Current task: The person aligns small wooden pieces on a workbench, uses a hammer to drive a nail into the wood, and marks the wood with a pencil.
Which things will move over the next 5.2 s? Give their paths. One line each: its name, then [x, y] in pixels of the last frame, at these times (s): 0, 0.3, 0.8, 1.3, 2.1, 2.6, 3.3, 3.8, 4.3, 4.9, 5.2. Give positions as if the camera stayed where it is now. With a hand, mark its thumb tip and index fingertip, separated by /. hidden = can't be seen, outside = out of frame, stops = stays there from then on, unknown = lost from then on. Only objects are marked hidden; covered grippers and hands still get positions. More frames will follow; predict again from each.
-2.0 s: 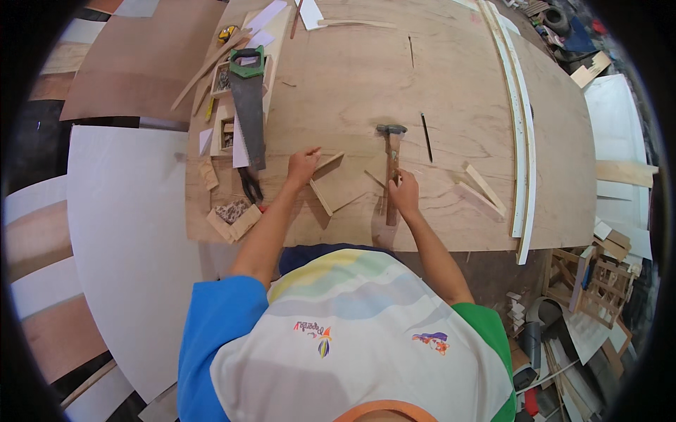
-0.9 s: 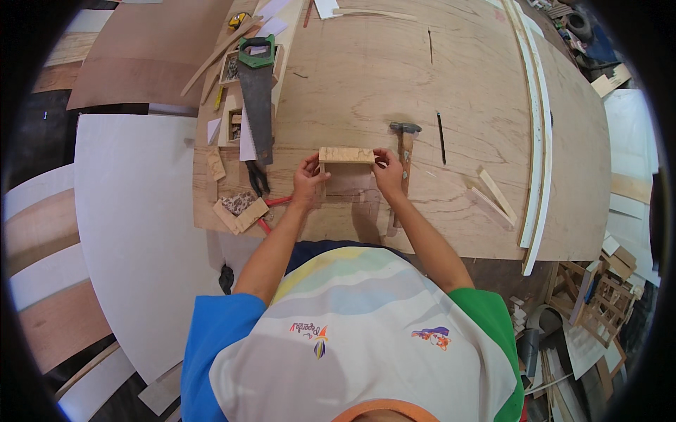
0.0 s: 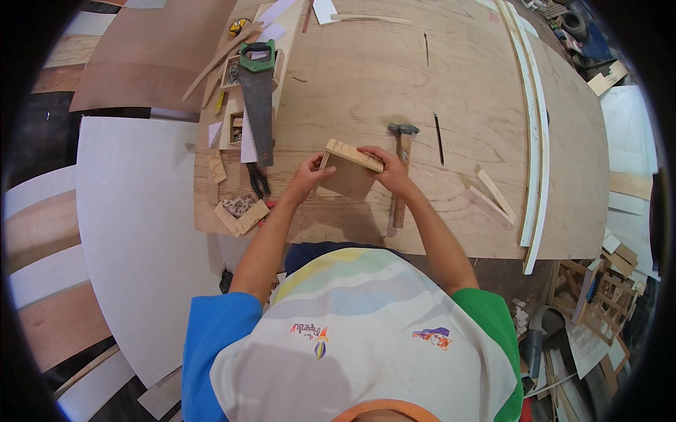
wooden-handled hammer: [402, 165] [402, 165] [402, 165] [402, 165] [402, 165] [405, 167] [408, 175] [361, 194] [358, 198] [369, 189] [366, 186]
partly built small wooden box: [350, 167] [349, 167] [347, 168] [347, 167] [335, 168] [356, 178] [359, 175] stops
left hand: [335, 170]/[333, 155] [342, 180]/[338, 155] [338, 181]/[342, 154] [343, 181]/[343, 154] [338, 179]/[331, 155] [335, 182]/[332, 161] [334, 166]/[335, 162] stops
right hand: [365, 173]/[360, 150] [367, 181]/[357, 149] [362, 179]/[356, 151] [358, 180]/[355, 148] [342, 176]/[343, 157] [397, 185]/[414, 182] [401, 208]/[416, 181] [368, 239]/[379, 208] stops

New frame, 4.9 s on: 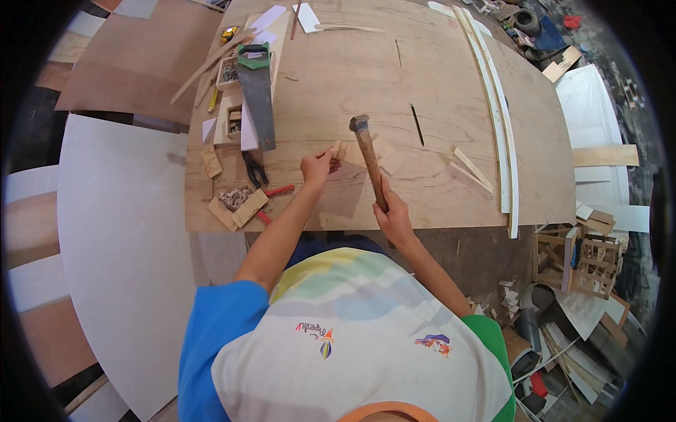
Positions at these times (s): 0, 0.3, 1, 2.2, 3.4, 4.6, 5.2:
wooden-handled hammer: [371, 159] [368, 156] [362, 167] [395, 147] [385, 143] [376, 139] [376, 136]
partly built small wooden box: [352, 155] [349, 156] [345, 158] [359, 154] [346, 161] [341, 153] [335, 158]
left hand: [331, 151]/[334, 152] [331, 151]/[334, 152] [331, 151]/[334, 154] [337, 142]/[335, 138] [325, 144]/[326, 139] [333, 159]/[320, 136] [324, 172]/[317, 149]
right hand: [375, 207]/[382, 177] [374, 209]/[380, 177] [376, 211]/[378, 179] [386, 169]/[386, 155] [376, 154]/[375, 151] [367, 153]/[366, 147] [366, 155]/[368, 145]

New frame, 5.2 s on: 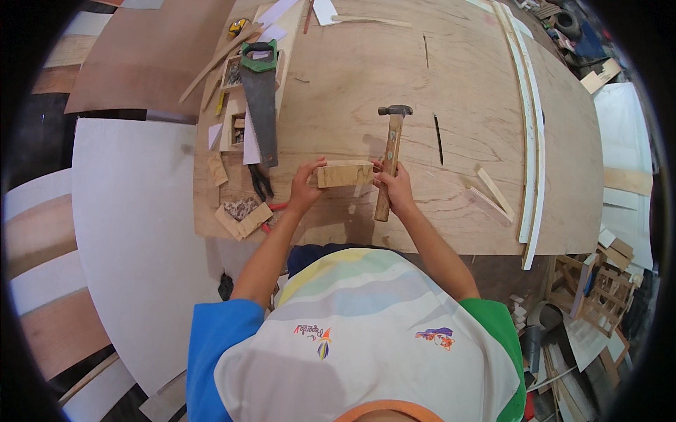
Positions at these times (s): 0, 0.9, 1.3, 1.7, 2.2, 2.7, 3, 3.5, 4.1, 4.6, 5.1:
wooden-handled hammer: [391, 154] [395, 157] [389, 149] [389, 146] [388, 142] [400, 135] [368, 164] [361, 180] [356, 182] [361, 182] [396, 185]
partly built small wooden box: [344, 174] [350, 181] [347, 171] [347, 167] [349, 165] [350, 164] [346, 165] [348, 164] stops
left hand: [332, 187]/[326, 162] [335, 194]/[330, 170] [332, 180]/[327, 157] [335, 182]/[327, 153] [333, 181]/[326, 152] [334, 180]/[327, 153] [335, 181]/[327, 154] [334, 180]/[328, 153] [334, 179]/[328, 153] [335, 179]/[328, 151] [342, 181]/[338, 153]
right hand: [378, 174]/[382, 161] [378, 175]/[383, 167] [375, 166]/[379, 160] [376, 162]/[380, 157] [376, 158]/[379, 154] [387, 162]/[393, 153] [375, 204]/[380, 185] [376, 222]/[378, 200] [377, 223]/[377, 202] [379, 225]/[381, 201] [399, 226]/[404, 204]

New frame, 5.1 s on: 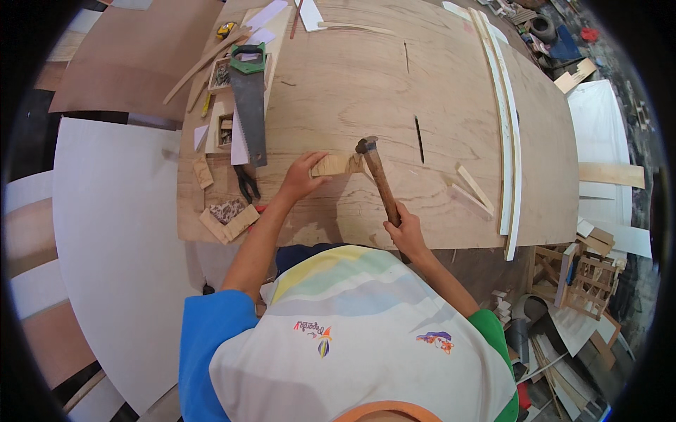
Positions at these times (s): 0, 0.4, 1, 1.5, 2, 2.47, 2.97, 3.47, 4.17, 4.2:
wooden-handled hammer: [381, 183] [390, 173] [372, 151] stops
partly built small wooden box: [338, 165] [332, 154] [316, 178] [316, 178] [310, 172] [304, 173] [303, 173] [303, 173] [316, 186] [317, 185]
left hand: [329, 180]/[325, 153] [321, 160]/[311, 144] [299, 163]/[294, 159] [303, 175]/[292, 162] [305, 176]/[293, 166] [300, 178]/[293, 170] [299, 177]/[294, 170] [301, 178]/[294, 167] [304, 202]/[293, 188] [304, 201]/[293, 187]
right hand: [386, 222]/[390, 201] [386, 204]/[388, 195] [368, 167]/[369, 164] [366, 170]/[372, 161] [317, 164]/[313, 152] [311, 164]/[308, 162] [308, 162]/[308, 160] [308, 162]/[308, 160] [337, 169]/[335, 169] [338, 169]/[336, 169]

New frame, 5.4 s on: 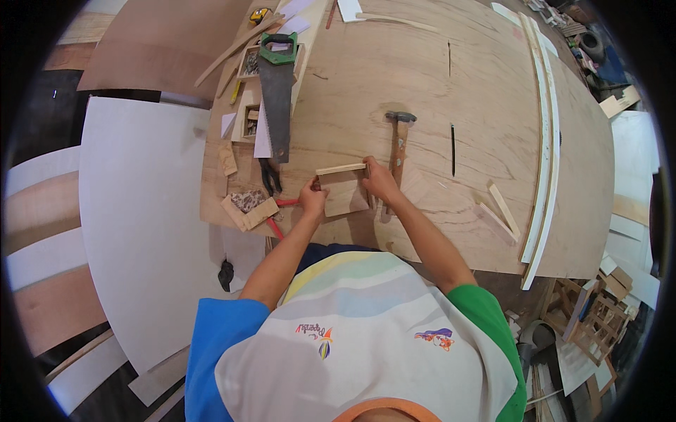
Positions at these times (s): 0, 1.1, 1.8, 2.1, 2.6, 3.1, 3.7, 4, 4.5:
partly built small wooden box: [343, 188] [353, 173] [357, 188] [360, 190] [348, 184] [351, 173] [359, 154] [363, 152] [363, 150]
left hand: [326, 190]/[317, 177] [328, 188]/[330, 176] [346, 188]/[353, 175] [354, 184]/[361, 169] [348, 168]/[354, 156] [333, 158]/[338, 153] [349, 190]/[335, 168] [355, 195]/[336, 177] [365, 163]/[354, 150]
right hand: [366, 179]/[365, 160] [377, 195]/[382, 176] [367, 201]/[372, 177] [361, 211]/[360, 184] [366, 209]/[361, 187] [371, 192]/[373, 167] [369, 193]/[383, 164] [379, 193]/[399, 158] [380, 177]/[385, 159]

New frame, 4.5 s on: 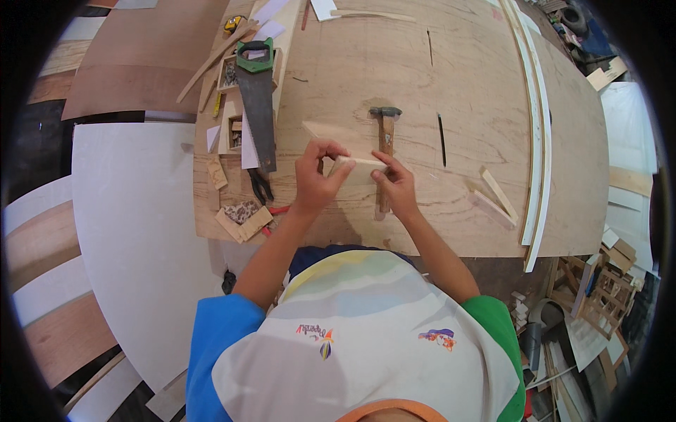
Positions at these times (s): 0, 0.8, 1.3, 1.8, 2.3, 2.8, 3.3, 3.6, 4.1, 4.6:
partly built small wooden box: [350, 151] [328, 185] [338, 176] [340, 174] [342, 191] [336, 197] [325, 193] stops
left hand: [352, 165]/[339, 153] [306, 166]/[301, 164] [320, 191]/[319, 194] [324, 166]/[317, 149] [327, 190]/[317, 175] [325, 196]/[313, 181] [318, 207]/[306, 188] [321, 219]/[315, 197] [298, 214]/[291, 201] [254, 246]/[254, 239]
right hand: [370, 176]/[373, 157] [361, 185]/[367, 179] [361, 171]/[375, 152] [362, 198]/[377, 181] [364, 188]/[372, 172] [358, 187]/[361, 174] [361, 198]/[371, 180] [358, 206]/[369, 187] [344, 205]/[346, 188] [295, 226]/[289, 220]

